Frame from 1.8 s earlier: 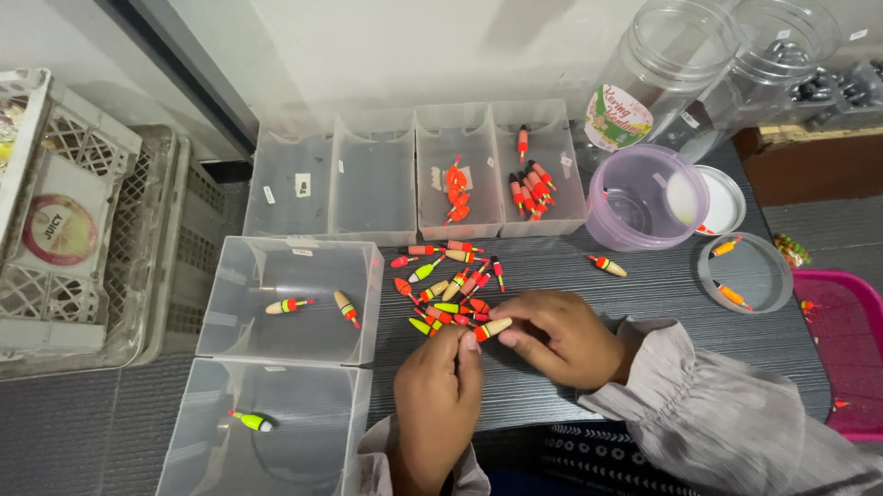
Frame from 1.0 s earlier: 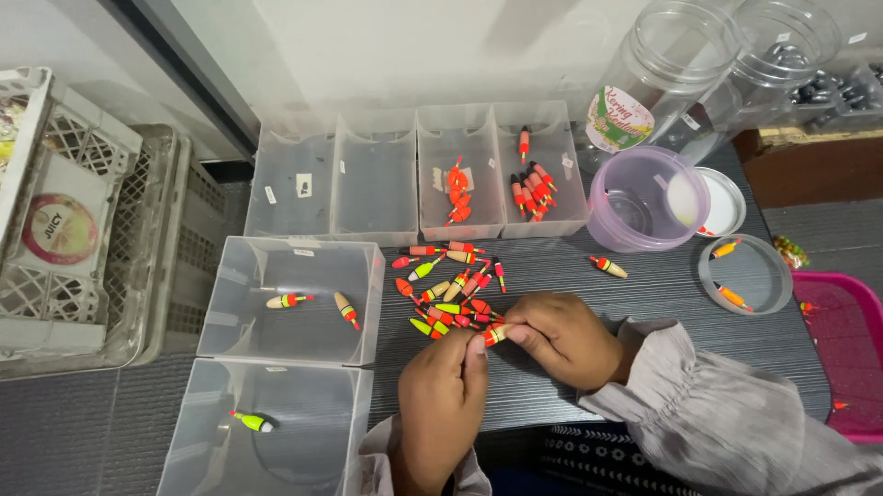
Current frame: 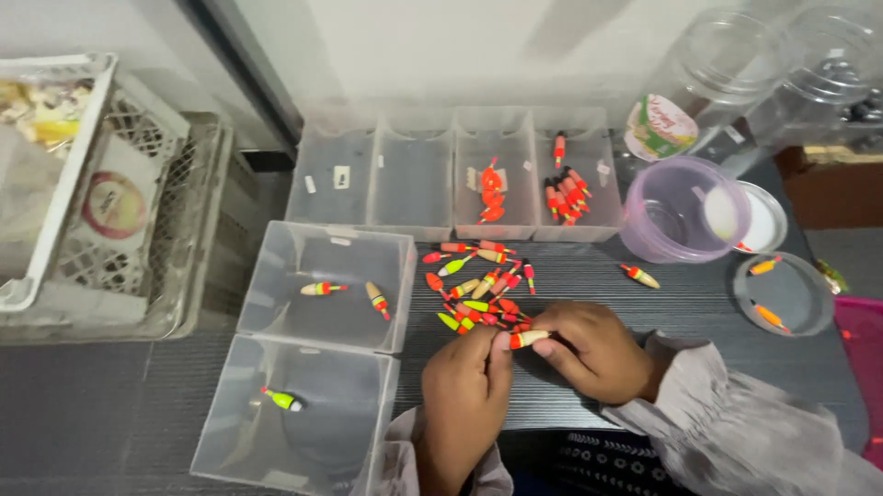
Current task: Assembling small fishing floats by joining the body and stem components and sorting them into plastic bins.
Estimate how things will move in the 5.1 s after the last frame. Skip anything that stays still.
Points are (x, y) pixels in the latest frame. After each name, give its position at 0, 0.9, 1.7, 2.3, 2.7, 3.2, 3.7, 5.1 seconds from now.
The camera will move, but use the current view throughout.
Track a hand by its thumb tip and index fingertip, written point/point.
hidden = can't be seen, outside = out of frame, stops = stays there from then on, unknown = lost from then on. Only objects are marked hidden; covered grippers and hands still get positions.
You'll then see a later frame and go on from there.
wooden float with orange tip: (527, 338) (405, 249) (327, 290) stops
wooden float with orange tip: (493, 256) hidden (491, 261) (518, 353) (519, 341) (526, 331) stops
left hand: (504, 345)/(504, 349) (496, 345)/(495, 336) (496, 337)/(478, 313) (523, 356)/(513, 344) (505, 346)/(506, 347) (514, 343)/(507, 328) stops
right hand: (537, 351)/(530, 333) (412, 258)/(401, 244) (514, 273)/(520, 264) (542, 354)/(539, 358) (540, 349)/(532, 341) (549, 332)/(540, 332) stops

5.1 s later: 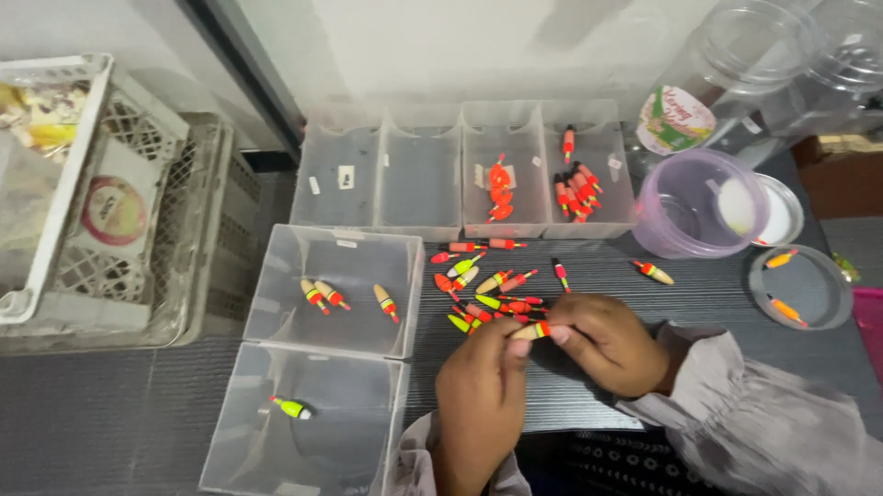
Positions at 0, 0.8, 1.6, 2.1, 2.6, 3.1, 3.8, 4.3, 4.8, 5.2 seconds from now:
wooden float with orange tip: (533, 331) (533, 331) (351, 287) stops
pink float with black tip: (504, 244) (504, 244) (504, 244) (504, 244) (504, 244) (486, 243) (525, 343) (528, 322) stops
left hand: (520, 345)/(518, 329) (517, 343)/(515, 333) (520, 365)/(513, 346) unknown
right hand: (556, 335)/(547, 332) (555, 337)/(548, 330) (409, 310)/(376, 260) (407, 372)/(387, 373) (417, 366)/(404, 363) (511, 264)/(518, 252) (555, 363)/(547, 339) (564, 330)/(560, 320) (563, 325)/(560, 322) (559, 322)/(556, 329)

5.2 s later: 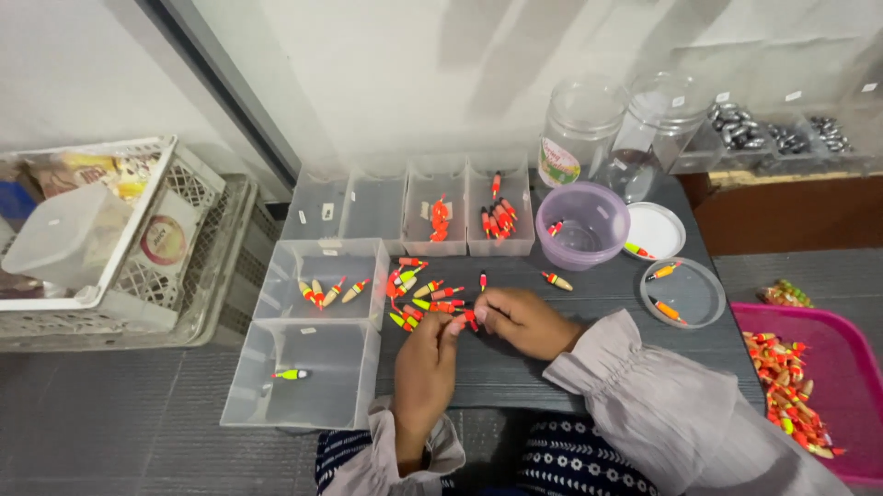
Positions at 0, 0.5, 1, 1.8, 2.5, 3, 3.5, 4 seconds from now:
pink float with black tip: (465, 317) (467, 309) (476, 315) (469, 316) (490, 225) (495, 186) stops
pink float with black tip: (444, 293) (444, 293) (444, 293) (444, 293) (444, 293) (444, 293) (444, 293) (444, 313)
left hand: (459, 328)/(456, 326) (460, 320)/(457, 314) (460, 319)/(465, 320) (457, 322)/(462, 323) (449, 322)/(453, 307) (423, 323)/(434, 322) (424, 328)/(436, 331) (430, 322)/(430, 321)
right hand: (484, 315)/(485, 323) (486, 306)/(485, 316) (492, 309)/(491, 320) (483, 311)/(482, 314) (506, 267)/(493, 242) (469, 321)/(468, 302) (467, 297)/(459, 273) (465, 321)/(461, 306)

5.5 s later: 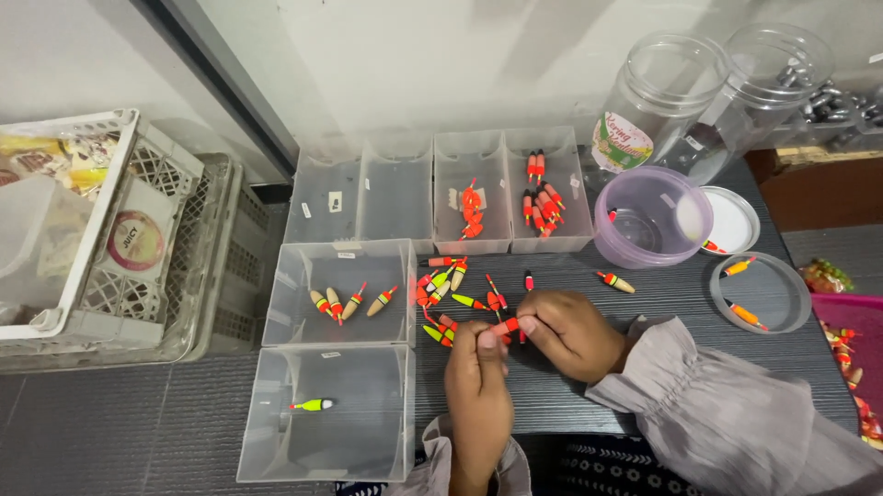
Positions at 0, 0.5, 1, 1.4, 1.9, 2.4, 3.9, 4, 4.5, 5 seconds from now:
pink float with black tip: (505, 327) (501, 326) (503, 328) (502, 332) (502, 328) (502, 326) (523, 164) stops
wooden float with orange tip: (458, 276) (458, 276) (458, 276) (458, 276) (458, 276) (458, 276) (458, 276) (458, 280) (502, 340) (507, 335)
left hand: (490, 336)/(501, 336) (486, 337)/(494, 330) (489, 337)/(496, 329) (485, 338)/(499, 339) (489, 335)/(498, 330) (490, 338)/(491, 324) (466, 341)/(469, 328) (471, 341)/(473, 333) (491, 338)/(508, 355) (498, 338)/(507, 330)
right hand: (527, 324)/(524, 324) (525, 326)/(519, 324) (527, 326)/(522, 326) (524, 331)/(521, 329) (526, 330)/(519, 325) (525, 327)/(522, 324) (489, 286)/(471, 268) (475, 286)/(464, 272) (521, 347)/(510, 325) (527, 324)/(529, 330)

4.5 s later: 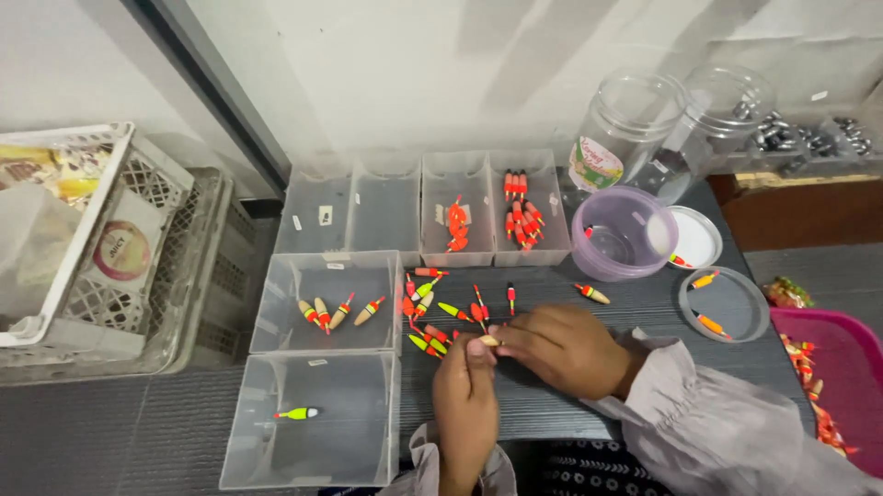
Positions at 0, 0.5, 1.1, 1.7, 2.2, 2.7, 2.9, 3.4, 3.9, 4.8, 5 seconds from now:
wooden float with orange tip: (488, 340) (491, 334) (497, 327) (496, 334) (495, 334) (499, 332) (501, 337) (497, 335) (500, 336) (350, 308) (350, 308)
left hand: (477, 345)/(494, 362) (484, 345)/(492, 338) (485, 343)/(491, 336) (474, 341)/(491, 340) (487, 344)/(493, 333) (495, 343)/(497, 337) (484, 343)/(499, 354) (478, 342)/(492, 356) (477, 340)/(489, 353) (471, 346)/(474, 353) (477, 346)/(480, 351)
right hand: (506, 353)/(496, 331) (511, 331)/(514, 338) (516, 319)/(518, 329) (514, 327)/(515, 330) (515, 329)/(516, 332) (517, 326)/(518, 327) (516, 332)/(516, 335) (514, 331)/(514, 334) (512, 332)/(511, 335) (409, 288)/(406, 279) (428, 312)/(415, 302)

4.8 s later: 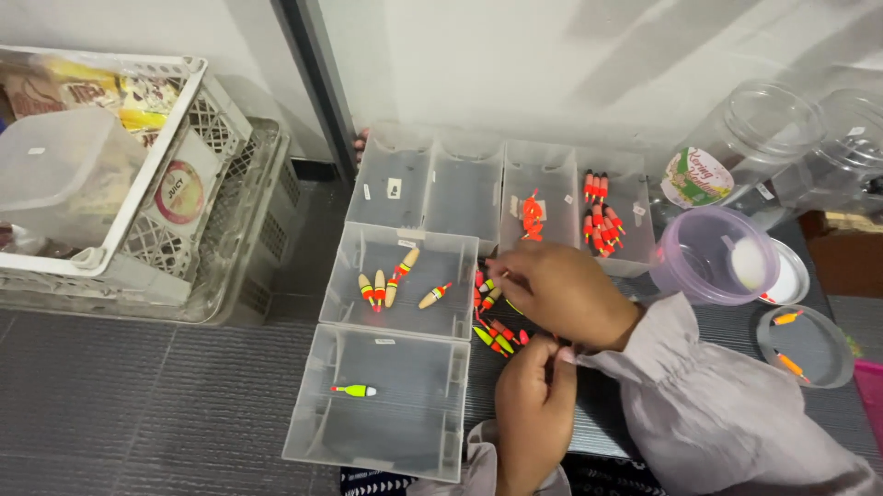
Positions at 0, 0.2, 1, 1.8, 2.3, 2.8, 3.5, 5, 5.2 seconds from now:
wooden float with orange tip: (491, 298) (495, 303) (584, 353) (595, 356) (596, 353) (598, 353) (596, 348) (457, 266) (457, 266)
left hand: (569, 357)/(569, 365) (574, 359)/(575, 364) (574, 362)/(567, 349) (585, 372)/(586, 372) (578, 367)/(583, 368) (577, 368)/(582, 368) (568, 363)/(578, 372) (565, 368)/(571, 366) (556, 368)/(561, 364)
right hand: (504, 285)/(500, 275) (511, 313)/(498, 300) (590, 368)/(588, 346) (595, 361)/(596, 355) (598, 355)/(602, 357) (602, 354)/(604, 357) (597, 363)/(592, 340) (527, 246)/(541, 263) (657, 313)/(659, 306)

